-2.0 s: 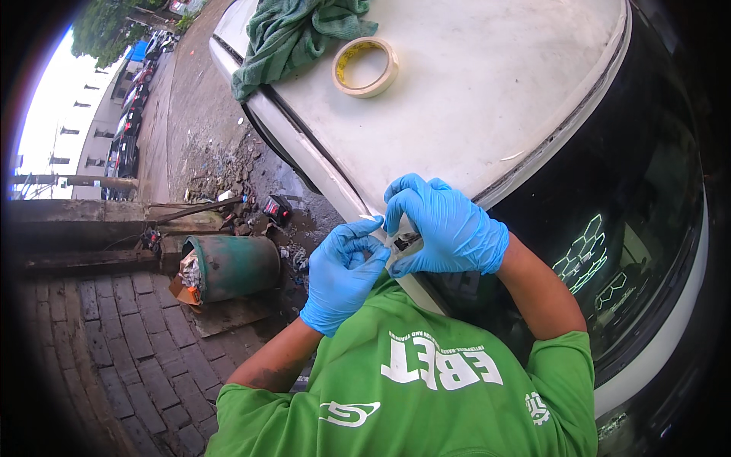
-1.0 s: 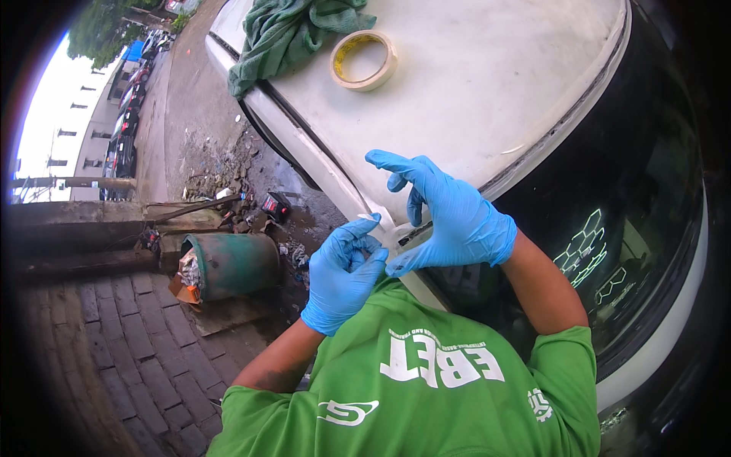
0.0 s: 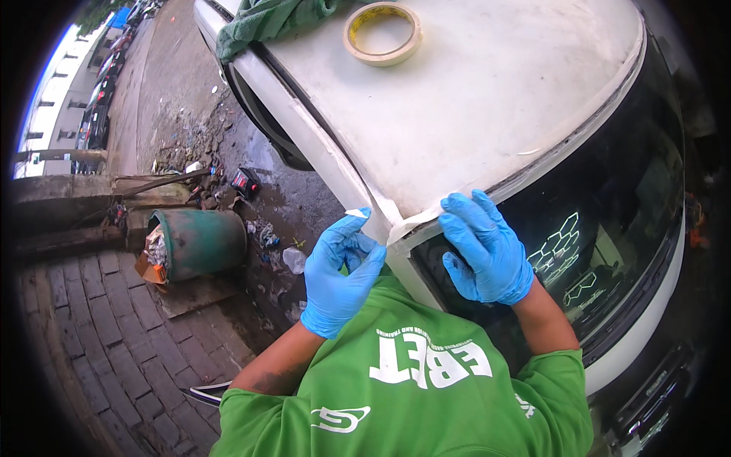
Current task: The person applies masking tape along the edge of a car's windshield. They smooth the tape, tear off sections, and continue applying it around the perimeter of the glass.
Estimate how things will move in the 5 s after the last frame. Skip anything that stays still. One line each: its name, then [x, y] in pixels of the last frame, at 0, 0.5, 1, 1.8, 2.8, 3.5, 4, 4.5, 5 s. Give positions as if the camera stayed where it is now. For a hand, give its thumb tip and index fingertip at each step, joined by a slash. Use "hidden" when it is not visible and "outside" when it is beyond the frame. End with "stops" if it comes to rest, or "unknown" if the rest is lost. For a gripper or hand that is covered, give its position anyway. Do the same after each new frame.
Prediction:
long strip of masking tape: [425, 215] [433, 209] [434, 209] [429, 211] [416, 223] [416, 215] [430, 184] [428, 182] [434, 184]
small scrap of masking tape: [356, 213] [392, 207] [400, 212] [403, 216] [360, 241] [394, 183] [423, 134] [441, 133] [459, 133]
left hand: [378, 252]/[361, 216] [398, 227]/[395, 214] [406, 225]/[403, 216] [408, 232]/[404, 222] [376, 253]/[366, 241] [392, 226]/[391, 213] [409, 182]/[414, 123] [401, 174]/[429, 143] [407, 169]/[450, 139]
right hand: [452, 252]/[437, 214] [459, 247]/[448, 209] [455, 250]/[442, 210] [451, 248]/[431, 209] [438, 236]/[421, 188] [436, 229]/[437, 172] [434, 188]/[461, 141] [456, 185]/[471, 137] [425, 184]/[464, 130]

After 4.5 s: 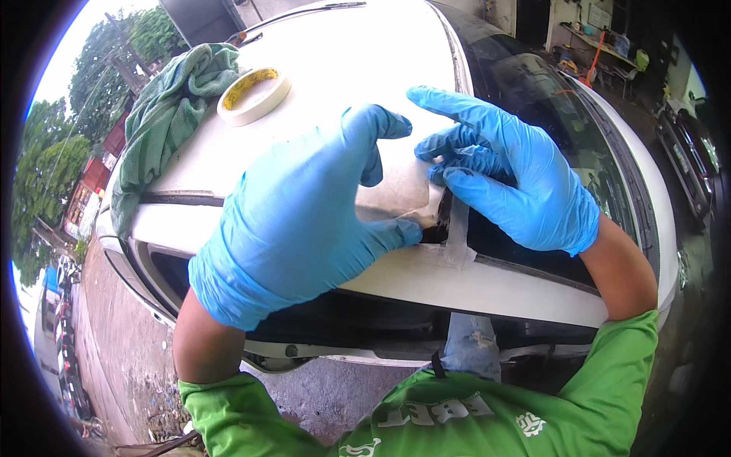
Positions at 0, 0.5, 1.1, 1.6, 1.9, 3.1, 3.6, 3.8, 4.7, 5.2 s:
long strip of masking tape: [435, 197] [444, 189] [452, 140] [447, 126] [450, 130] [441, 171] [441, 171] [442, 167] [435, 170] [433, 181]
small scrap of masking tape: [396, 118] [412, 100] [423, 204] [425, 200] [426, 199] [417, 193] [410, 214] [411, 210] [403, 210] [412, 223]
left hand: [397, 222]/[396, 130] [398, 216]/[412, 105] [396, 239]/[418, 213] [404, 227]/[424, 198] [407, 218]/[426, 205] [406, 213]/[406, 201] [396, 225]/[406, 218] [399, 222]/[403, 216] [396, 216]/[394, 205] [397, 229]/[398, 225]
right hand: [461, 179]/[425, 99] [432, 216]/[414, 95] [459, 107]/[453, 56] [467, 96]/[456, 52] [472, 94]/[461, 55] [462, 142]/[424, 86] [459, 132]/[426, 78] [461, 131]/[427, 80] [465, 149]/[419, 119] [463, 148]/[413, 139]

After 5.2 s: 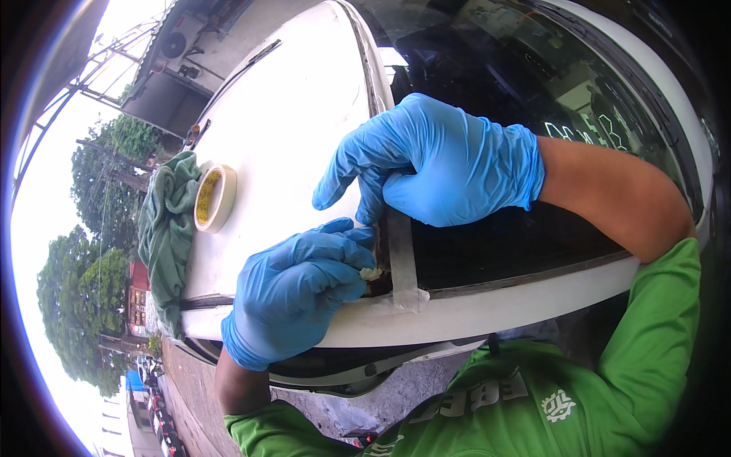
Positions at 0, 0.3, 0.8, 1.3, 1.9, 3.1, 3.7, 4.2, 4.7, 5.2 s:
long strip of masking tape: [372, 226] [363, 211] [370, 230] [373, 231] [372, 238] [368, 188] [367, 193] [366, 196] [374, 187] [368, 169]
small scrap of masking tape: [369, 273] [375, 275] [363, 270] [370, 275] [374, 278] [303, 163] [355, 151] [325, 178] [328, 190] [375, 178]
left hand: [360, 282]/[353, 284] [359, 289]/[356, 287] [357, 281]/[352, 275] [358, 290]/[353, 286] [355, 294]/[355, 292] [363, 265]/[300, 166] [348, 255]/[346, 168] [344, 266]/[324, 183] [341, 266]/[325, 200] [370, 264]/[369, 205]
right hand: [392, 173]/[333, 199] [400, 174]/[349, 208] [395, 178]/[350, 193] [407, 181]/[354, 204] [407, 196]/[360, 217] [423, 224]/[347, 234] [398, 235]/[362, 235] [403, 259]/[405, 241] [408, 253]/[386, 256] [430, 242]/[391, 244]

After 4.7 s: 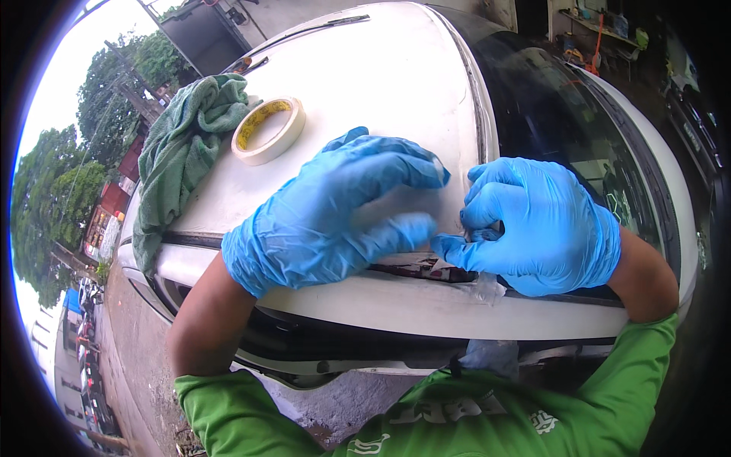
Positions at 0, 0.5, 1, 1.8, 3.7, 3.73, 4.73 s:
long strip of masking tape: [467, 183] [480, 164] [465, 189] [463, 229] [445, 223] [446, 223] [444, 242]
small scrap of masking tape: [440, 167] [492, 174] [394, 166] [403, 154] [441, 196] [442, 196] hidden
left hand: [415, 246]/[436, 174] [442, 253]/[495, 194] [382, 220]/[399, 188] [394, 248]/[401, 156] [414, 254]/[430, 216] [414, 255]/[430, 217] [423, 262]/[430, 219]
right hand: [471, 254]/[458, 249] [494, 249]/[467, 239] [500, 236]/[463, 229] [496, 204]/[456, 205] [462, 262]/[463, 257] [462, 266]/[460, 259] [470, 240]/[451, 230]

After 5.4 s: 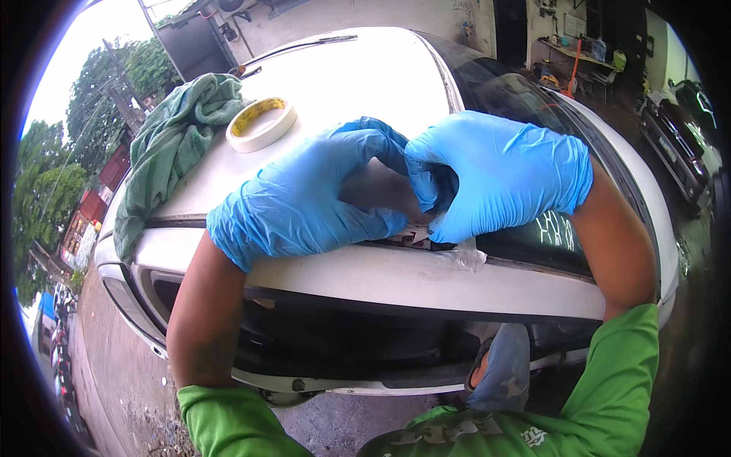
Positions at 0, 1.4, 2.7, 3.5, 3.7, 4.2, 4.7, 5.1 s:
long strip of masking tape: [427, 215] [473, 172] stops
small scrap of masking tape: hidden [410, 142] [408, 103] [421, 170] hidden hidden hidden outside
left hand: [396, 227]/[409, 176] [406, 236]/[406, 155] [411, 208]/[410, 108] [396, 210]/[426, 173] [432, 116]/[459, 56] [500, 182]/[518, 122] [524, 198]/[537, 116] [487, 66]/[507, 7]
right hand: [438, 235]/[439, 199] [449, 113]/[441, 102] [505, 151]/[480, 101] [483, 185]/[456, 157] [527, 115]/[515, 79] [528, 82]/[518, 67] [528, 84]/[517, 70] [519, 86]/[511, 68]

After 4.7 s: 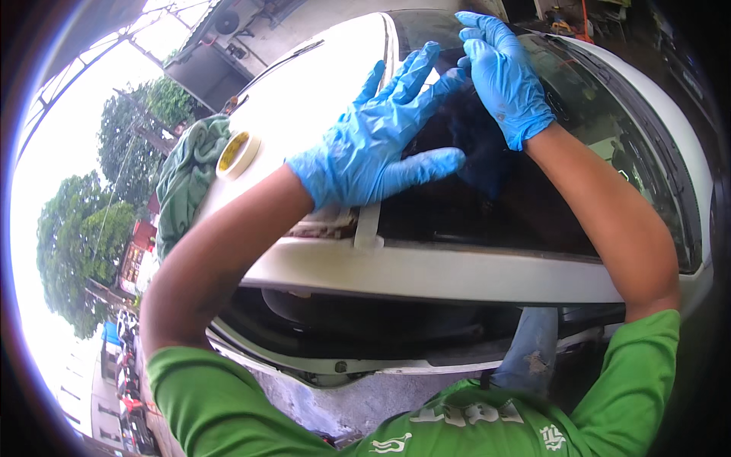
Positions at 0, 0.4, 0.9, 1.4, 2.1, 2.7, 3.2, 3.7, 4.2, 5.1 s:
left hand: [456, 169]/[457, 73] [347, 58]/outside [350, 122]/[380, 63] [304, 70]/[305, 37] [415, 37]/outside [388, 34]/[371, 10] [385, 31]/[376, 16] [384, 44]/[377, 32] [354, 52]/[342, 44] [360, 142]/[358, 114]
right hand: [467, 38]/[455, 27] [459, 43]/[449, 27] [453, 48]/[441, 30] [389, 149]/[358, 129] [471, 188]/[435, 178] unknown

